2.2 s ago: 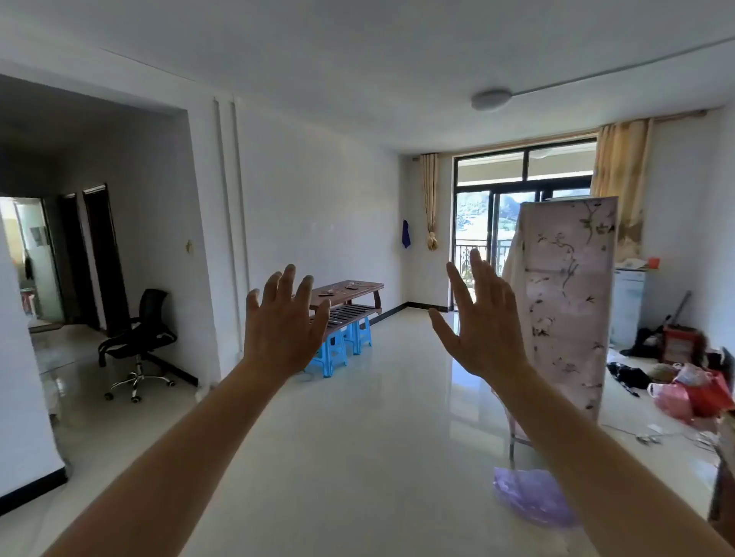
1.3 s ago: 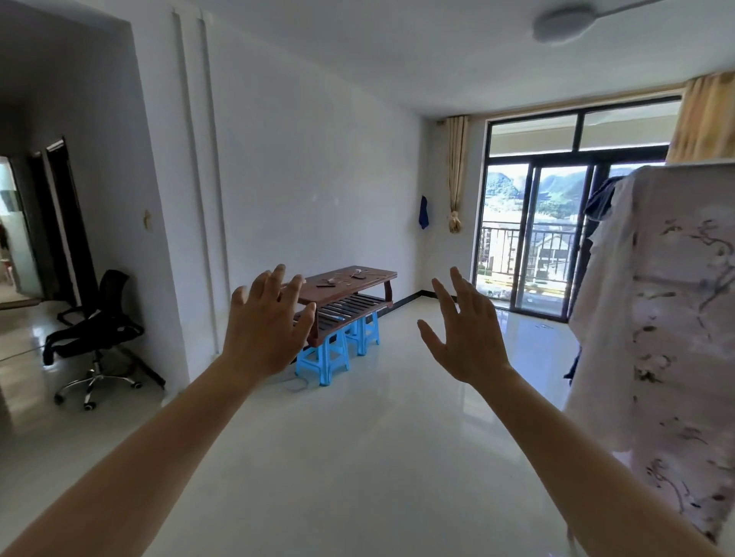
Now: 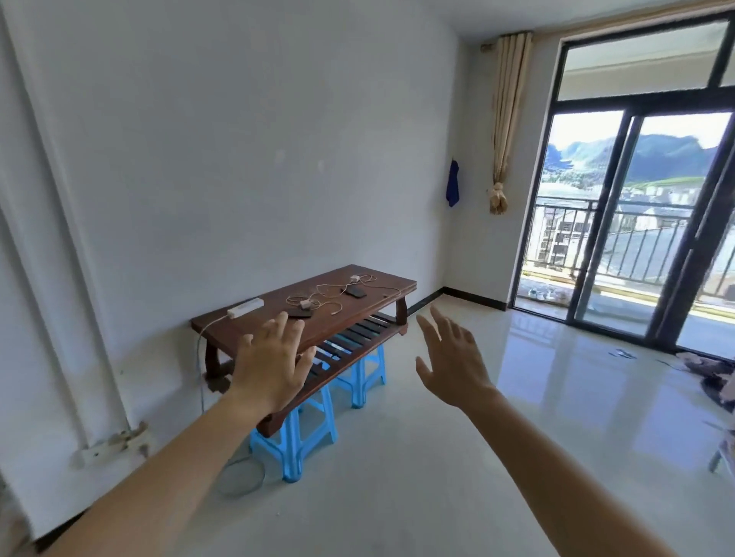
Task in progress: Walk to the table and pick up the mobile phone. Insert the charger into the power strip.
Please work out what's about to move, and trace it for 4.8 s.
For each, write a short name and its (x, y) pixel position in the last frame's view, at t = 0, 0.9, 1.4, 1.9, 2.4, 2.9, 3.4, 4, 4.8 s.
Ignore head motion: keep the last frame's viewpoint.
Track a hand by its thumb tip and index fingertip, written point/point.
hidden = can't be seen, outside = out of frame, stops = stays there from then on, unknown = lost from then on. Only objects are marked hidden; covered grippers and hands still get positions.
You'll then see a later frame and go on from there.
left hand: (311, 347)/(298, 322) (366, 270)/(357, 262) (354, 286)/(350, 282) (348, 303)/(347, 298) (345, 297)/(346, 298) (364, 268)/(364, 286) (345, 274)/(349, 283) (336, 275)/(345, 277) (338, 281)/(344, 280)
right hand: (415, 357)/(422, 315) (409, 266)/(414, 254) (386, 274)/(386, 268) (361, 290)/(365, 286) (362, 291)/(365, 292) (373, 280)/(370, 288) (394, 301)/(391, 296) (380, 282)/(381, 288) (372, 280)/(372, 283)

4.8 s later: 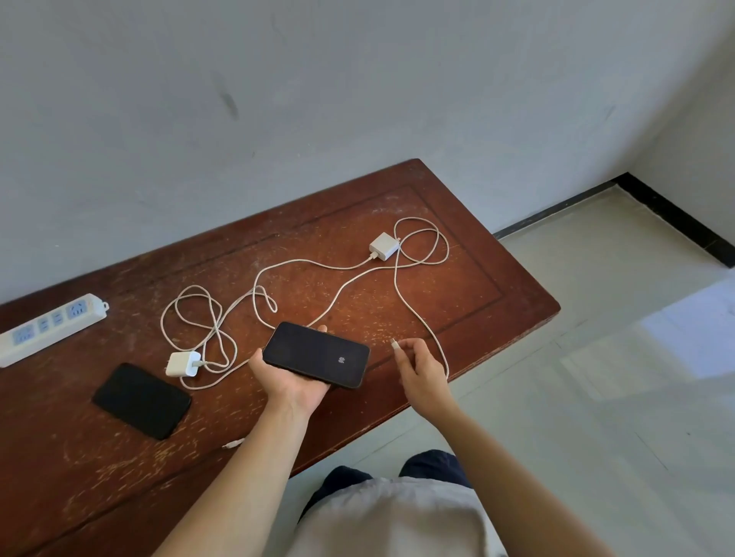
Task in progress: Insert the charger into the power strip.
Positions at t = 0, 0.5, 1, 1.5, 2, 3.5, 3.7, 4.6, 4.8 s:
black phone with light rim: (316, 355) (339, 346) (344, 345) (344, 346) (338, 333) stops
larger white charger: (384, 246) (384, 246) (384, 246) (365, 249) (333, 198) (70, 306) (70, 306) (62, 311) (61, 311)
long white charging cable: (397, 266) (395, 264) (417, 255) (419, 256) (365, 266) (330, 272) (338, 271) (374, 270) (374, 270)
left hand: (274, 339)/(304, 324) (311, 327)/(323, 325) (305, 329)/(315, 326) (315, 322)/(306, 327) (296, 316)/(292, 324) (74, 362)/(43, 340) (74, 359)/(42, 340) (76, 360)/(47, 340) (70, 358)/(48, 340)
right hand: (396, 346)/(395, 349) (408, 299)/(407, 307) (386, 254)/(399, 246) (354, 249)/(377, 240) (325, 211)/(334, 178) (74, 308)/(70, 297) (74, 307)/(68, 291) (58, 323)/(44, 303) (55, 322)/(47, 298)

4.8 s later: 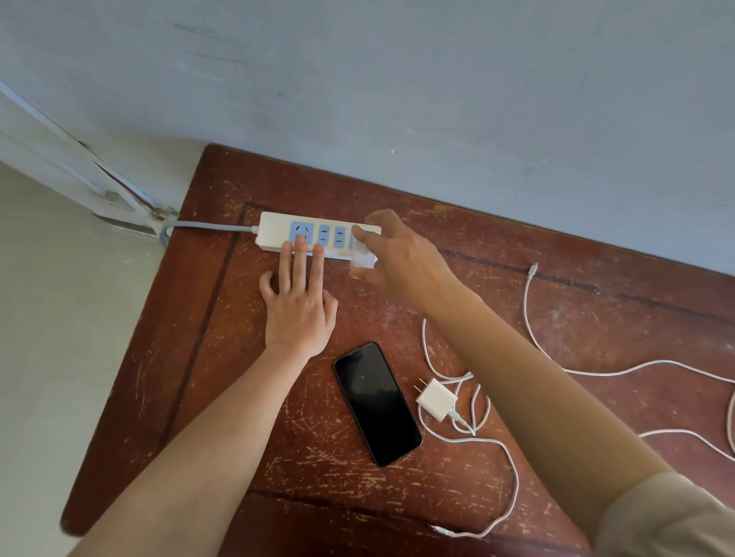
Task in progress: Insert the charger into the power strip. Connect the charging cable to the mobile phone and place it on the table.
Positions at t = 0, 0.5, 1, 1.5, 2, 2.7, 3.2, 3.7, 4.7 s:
black phone with light rim: (594, 477) (594, 477) (594, 477) (594, 477) (589, 483) (605, 477) (581, 440) (473, 393) (524, 390)
long white charging cable: (666, 431) (666, 431) (666, 431) (666, 431) (666, 431) (666, 431) (666, 431) (608, 404) (643, 431)
left hand: (326, 290)/(313, 248) (323, 292)/(312, 247) (323, 289)/(316, 250) (500, 420)/(496, 389) (545, 487)/(533, 450) (619, 476)/(557, 469) (692, 487)/(618, 461) (535, 396)/(494, 394) (607, 403)/(564, 401)
right hand: (355, 266)/(357, 223) (352, 259)/(357, 221) (376, 274)/(403, 216) (584, 489)/(636, 467) (612, 544)/(669, 506) outside/(646, 502) (687, 539)/(646, 470) (563, 381)/(562, 348) (597, 438)/(593, 425)

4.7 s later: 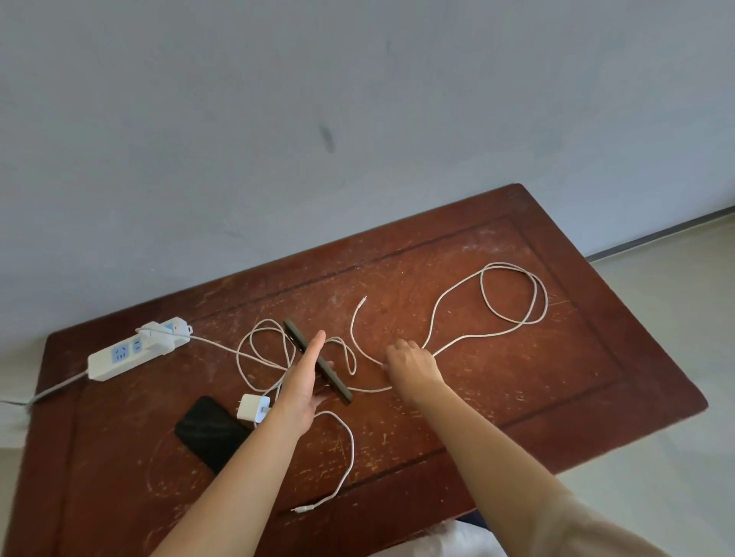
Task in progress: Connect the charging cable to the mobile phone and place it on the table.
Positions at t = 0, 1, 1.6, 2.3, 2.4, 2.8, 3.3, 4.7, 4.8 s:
black phone with light rim: (318, 362) (456, 338) (451, 317) (461, 317) (462, 319) (470, 323) (475, 323) stops
long white charging cable: (459, 338) (495, 335) (521, 322) (535, 331) stops
left hand: (328, 334)/(330, 351) (420, 295)/(474, 317) (417, 293)/(460, 288) (424, 295)/(467, 290) (427, 295)/(468, 291) (430, 293)/(481, 293) (435, 292)/(479, 294) (434, 283)/(478, 287) (432, 284)/(474, 288)
right hand: (392, 363)/(390, 356) (610, 391)/(601, 386) (566, 385)/(540, 378) (555, 385)/(547, 377) (548, 386)/(540, 377) (540, 388)/(530, 386) (545, 391)/(531, 386) (558, 387)/(530, 396) (557, 388)/(531, 390)

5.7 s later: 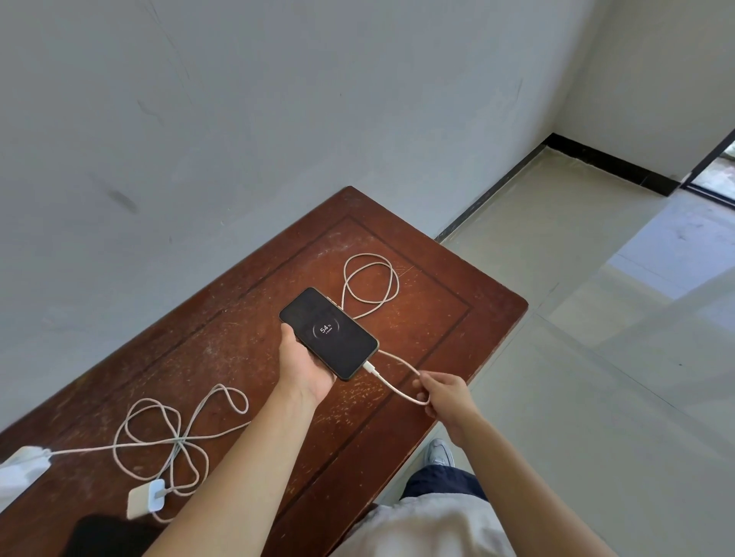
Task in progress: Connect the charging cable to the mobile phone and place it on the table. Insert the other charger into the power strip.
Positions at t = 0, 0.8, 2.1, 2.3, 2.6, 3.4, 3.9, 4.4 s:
black phone with light rim: (328, 333) (367, 356) stops
small white charger: (146, 498) (146, 498) (146, 498) (143, 500) (80, 480) outside outside outside
long white charging cable: (358, 302) (365, 312) (299, 348) stops
white charging cable: (179, 440) (179, 440) (179, 440) (179, 440) (154, 441) (124, 482) (126, 489) (137, 492)
left hand: (291, 321)/(320, 314) (347, 348)/(349, 354) (90, 554)/(77, 539) outside/(47, 549) outside outside outside outside
right hand: (425, 378)/(412, 379) (452, 348)/(446, 347) (165, 484)/(167, 456) (148, 515)/(137, 471) (66, 499)/(77, 454) outside outside outside

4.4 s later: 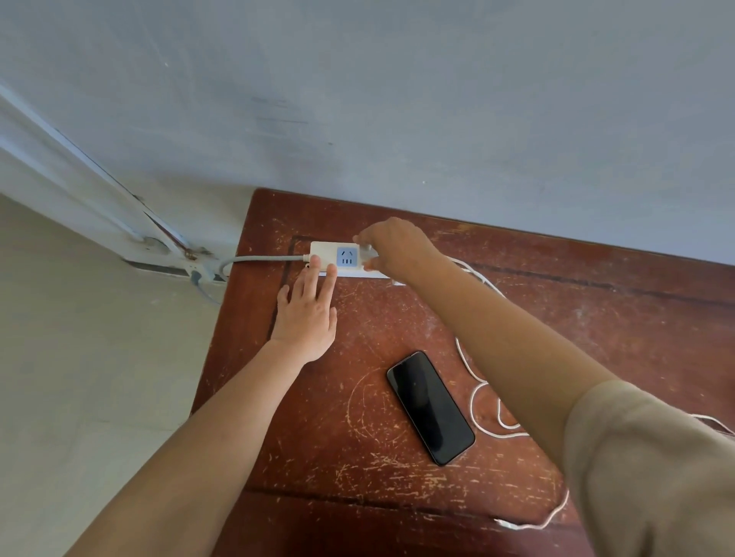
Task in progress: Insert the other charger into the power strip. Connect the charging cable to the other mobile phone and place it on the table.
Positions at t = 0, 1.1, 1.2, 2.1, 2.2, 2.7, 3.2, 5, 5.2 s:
black phone in dark case: (430, 408) (442, 417) (457, 424) (438, 438) (436, 433) (467, 404) (513, 399) (554, 407) (546, 400)
white charging cable: (488, 390) (517, 382) (517, 382) (517, 382) (517, 385) (565, 418) (613, 455) (635, 456) (630, 451)
left hand: (334, 309)/(328, 265) (374, 425)/(370, 427) (386, 420)/(385, 428) (461, 433)/(431, 419) (454, 430)/(430, 417) (441, 403)/(491, 374) (504, 397)/(566, 374) (567, 391)/(615, 383) (565, 384)/(595, 364)
right hand: (367, 265)/(358, 240) (459, 478)/(476, 438) (474, 481)/(481, 457) (509, 555)/(509, 512) (511, 529)/(512, 512) (682, 487)/(642, 480) outside/(666, 547) outside/(684, 555) (726, 552)/(674, 543)

